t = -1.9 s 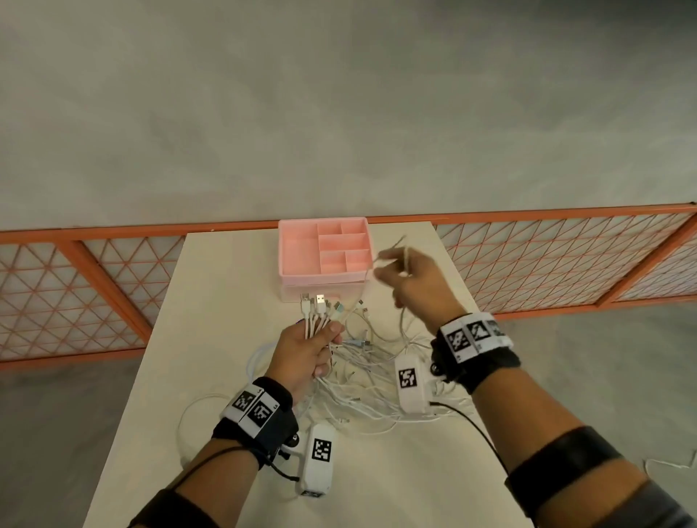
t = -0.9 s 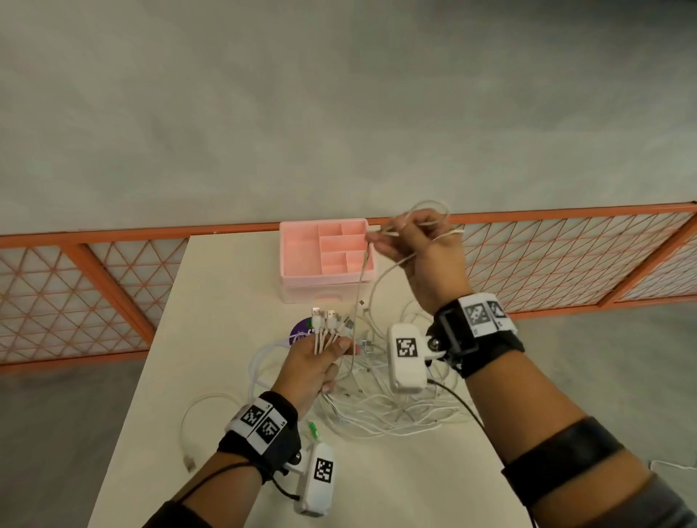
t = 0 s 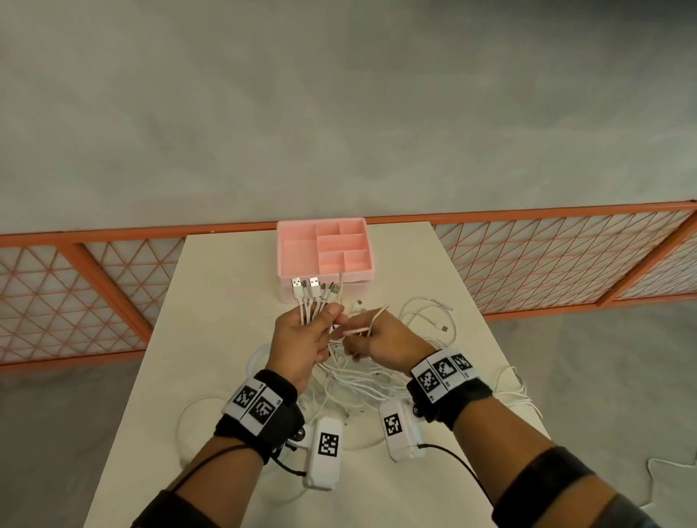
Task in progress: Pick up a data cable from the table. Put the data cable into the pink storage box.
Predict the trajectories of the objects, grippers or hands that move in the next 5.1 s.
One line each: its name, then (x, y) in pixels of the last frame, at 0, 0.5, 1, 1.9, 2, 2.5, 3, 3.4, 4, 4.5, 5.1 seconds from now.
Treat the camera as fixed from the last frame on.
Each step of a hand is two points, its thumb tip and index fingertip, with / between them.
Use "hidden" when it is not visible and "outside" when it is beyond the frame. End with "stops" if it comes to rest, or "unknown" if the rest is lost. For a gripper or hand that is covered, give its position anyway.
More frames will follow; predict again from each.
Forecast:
bundle of white data cables: (330, 365) (327, 353) (337, 393) (349, 388) (354, 371) (335, 333) (328, 354) (356, 404) (323, 433) (315, 426) (329, 418)
white data cable: (365, 327) (359, 298) (421, 205) (586, 327) hidden hidden hidden hidden hidden hidden hidden
pale blue data cable: hidden hidden hidden (354, 344) (354, 344) hidden hidden hidden hidden hidden (342, 275)
left hand: (333, 306)/(340, 313) (312, 293)/(322, 295) (335, 335)/(346, 343) (312, 308)/(320, 327) (310, 291)/(323, 308) (279, 246)/(296, 262) (159, 277)/(173, 290) (263, 327)/(264, 349) (272, 339)/(274, 364) (268, 340)/(272, 363) (272, 330)/(276, 352)
right hand: (343, 342)/(333, 338) (339, 306)/(338, 313) (412, 183)/(409, 186) (564, 315)/(570, 329) (541, 336)/(539, 362) (330, 356)/(342, 366) (484, 395)/(491, 408) (515, 367)/(530, 377) (371, 342)/(365, 344) (357, 348)/(356, 347) (363, 239)/(359, 247)

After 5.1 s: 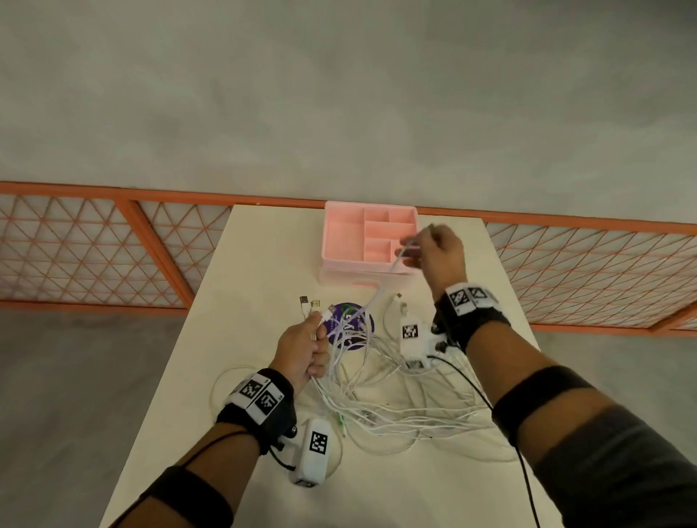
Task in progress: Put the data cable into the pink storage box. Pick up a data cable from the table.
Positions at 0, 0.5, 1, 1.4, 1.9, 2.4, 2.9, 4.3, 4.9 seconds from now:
bundle of white data cables: (365, 412) (357, 411) (337, 392) (340, 394) (346, 373) (355, 387) (347, 386) (356, 388) (365, 405)
pale blue data cable: (396, 267) (363, 251) (331, 323) (333, 331) (362, 352) (359, 337) (396, 271) (363, 312) (429, 267)
left hand: (316, 312)/(318, 336) (325, 318)/(328, 331) (319, 316)/(331, 330) (322, 317)/(335, 331) (294, 298)/(306, 315) (328, 293)/(325, 315) (331, 299)/(331, 312) (348, 304)/(351, 314) (336, 315)/(338, 323)
right hand: (423, 231)/(417, 238) (374, 255)/(364, 247) (334, 328)/(321, 315) (335, 338)/(324, 332) (374, 360)/(373, 362) (369, 338)/(368, 337) (422, 273)/(418, 252) (367, 301)/(369, 321) (453, 272)/(437, 252)

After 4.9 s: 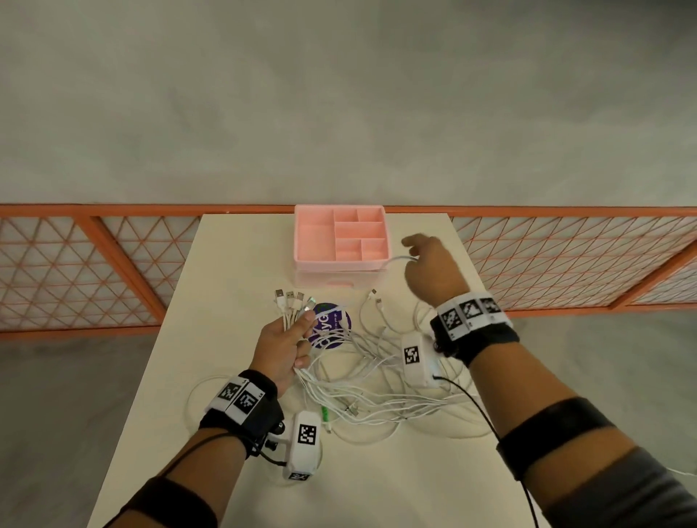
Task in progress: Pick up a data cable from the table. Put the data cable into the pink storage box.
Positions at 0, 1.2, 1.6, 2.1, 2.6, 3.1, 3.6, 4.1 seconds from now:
bundle of white data cables: (343, 397) (355, 384) (327, 340) (361, 312) (395, 333) (378, 374) (362, 397) (344, 394)
pale blue data cable: (394, 260) (403, 355) hidden hidden hidden hidden hidden hidden
left hand: (310, 314)/(312, 321) (321, 273)/(322, 306) (288, 257)/(299, 290) (263, 242)/(286, 273) (268, 256)/(287, 285) (267, 287)/(282, 315) (331, 296)/(326, 328) (357, 332)/(352, 346)
right hand: (417, 263)/(402, 246) (474, 287)/(490, 286) (331, 347)/(353, 354) (415, 318)/(429, 323) (522, 349)/(528, 360) (504, 397)/(518, 404) (414, 346)/(413, 337) (344, 308)/(342, 316)

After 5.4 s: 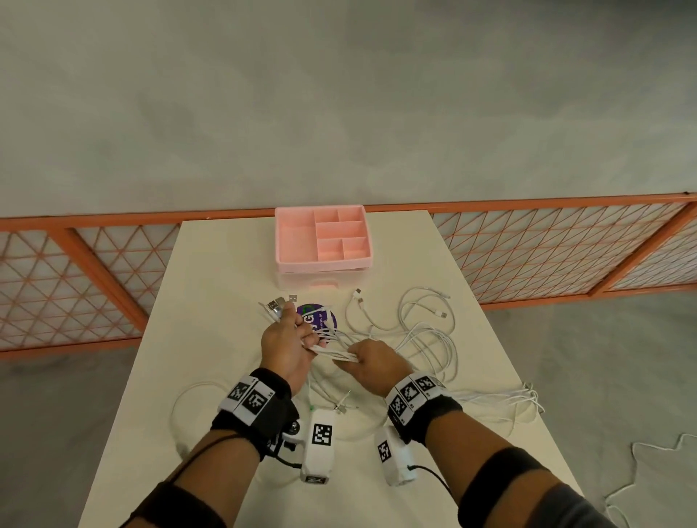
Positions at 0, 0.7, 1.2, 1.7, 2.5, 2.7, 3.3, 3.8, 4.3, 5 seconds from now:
bundle of white data cables: (330, 352) (391, 348) (371, 412) (324, 404) (346, 395) (349, 391) (347, 382) (323, 376) (315, 376) (311, 373)
white data cable: (425, 307) (425, 307) (425, 307) (425, 307) (425, 307) (409, 302) (405, 287) (349, 279) (317, 236) (297, 307)
left hand: (289, 302)/(299, 322) (262, 300)/(274, 322) (311, 310)/(308, 340) (326, 356)/(328, 365) (323, 322)/(325, 337) (316, 317)/(322, 330) (312, 309)/(320, 324) (296, 309)/(305, 321) (289, 309)/(298, 321) (291, 315)/(299, 327)
right hand: (337, 361)/(351, 375) (529, 315)/(536, 338) (473, 413)/(479, 387) (303, 331)/(310, 343) (372, 287)/(379, 297) (419, 299)/(418, 301) (424, 273)/(406, 272) (343, 269)/(341, 263) (315, 224)/(308, 227) (302, 310)/(305, 314)

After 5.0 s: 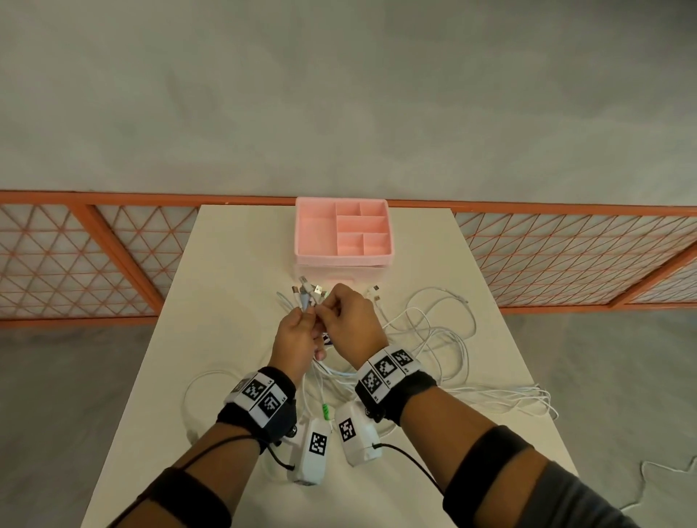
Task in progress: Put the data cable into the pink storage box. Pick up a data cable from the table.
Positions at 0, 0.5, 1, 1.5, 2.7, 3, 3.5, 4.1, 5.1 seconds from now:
bundle of white data cables: (327, 372) (326, 369) (353, 371) (344, 371) (344, 359) (340, 361) (350, 380) (357, 335) (356, 372)
white data cable: (319, 305) (314, 328) (413, 345) (360, 312) (350, 291) (358, 242) (461, 206) (413, 295) (416, 179)
left hand: (309, 311)/(318, 324) (295, 309)/(307, 322) (269, 287)/(279, 300) (328, 285)/(331, 303) (333, 283)/(330, 301) (324, 276)/(330, 290) (313, 299)/(316, 313) (343, 247)/(347, 261) (338, 282)/(347, 294)
right hand: (322, 307)/(325, 312) (321, 336)/(312, 333) (427, 341)/(427, 344) (361, 304)/(361, 308) (346, 297)/(347, 298) (369, 227)/(361, 244) (514, 179)/(495, 187) (376, 249)/(372, 240) (448, 154)/(428, 173)

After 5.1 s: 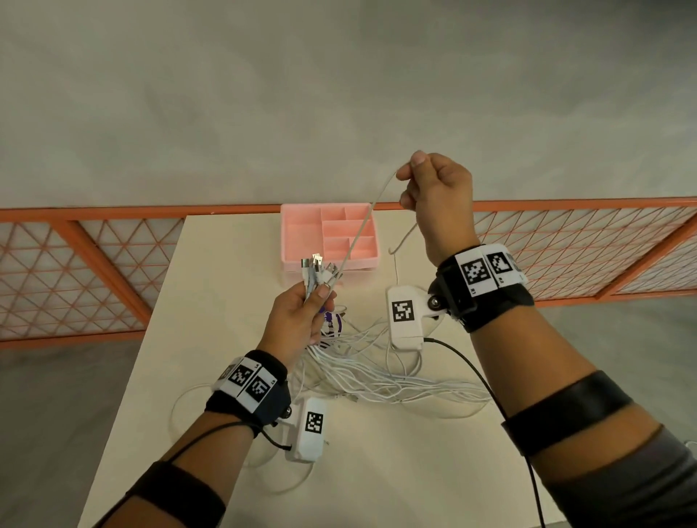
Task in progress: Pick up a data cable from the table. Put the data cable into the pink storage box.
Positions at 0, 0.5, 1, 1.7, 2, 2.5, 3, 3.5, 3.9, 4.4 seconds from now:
bundle of white data cables: (343, 376) (338, 373) (332, 377) (352, 393) (362, 393) (346, 357) (315, 321) (376, 341) (392, 414) (343, 417)
white data cable: (390, 183) (343, 287) (347, 252) (442, 213) (560, 165) hidden hidden hidden hidden hidden
left hand: (322, 287)/(331, 298) (323, 289)/(329, 304) (311, 298)/(316, 315) (289, 311)/(295, 322) (274, 313)/(287, 325) (300, 269)/(312, 283) (223, 247)/(238, 258) (261, 287)/(268, 298) (307, 334)/(313, 351) (314, 328)/(318, 346)
right hand: (421, 158)/(403, 177) (340, 292)/(348, 292) (361, 241)/(352, 260) (476, 198)/(455, 211) (614, 203)/(605, 189) (449, 249)/(465, 255) (361, 345)/(371, 354) (521, 333)/(528, 350) (520, 376)/(526, 383) (345, 312)/(348, 304)

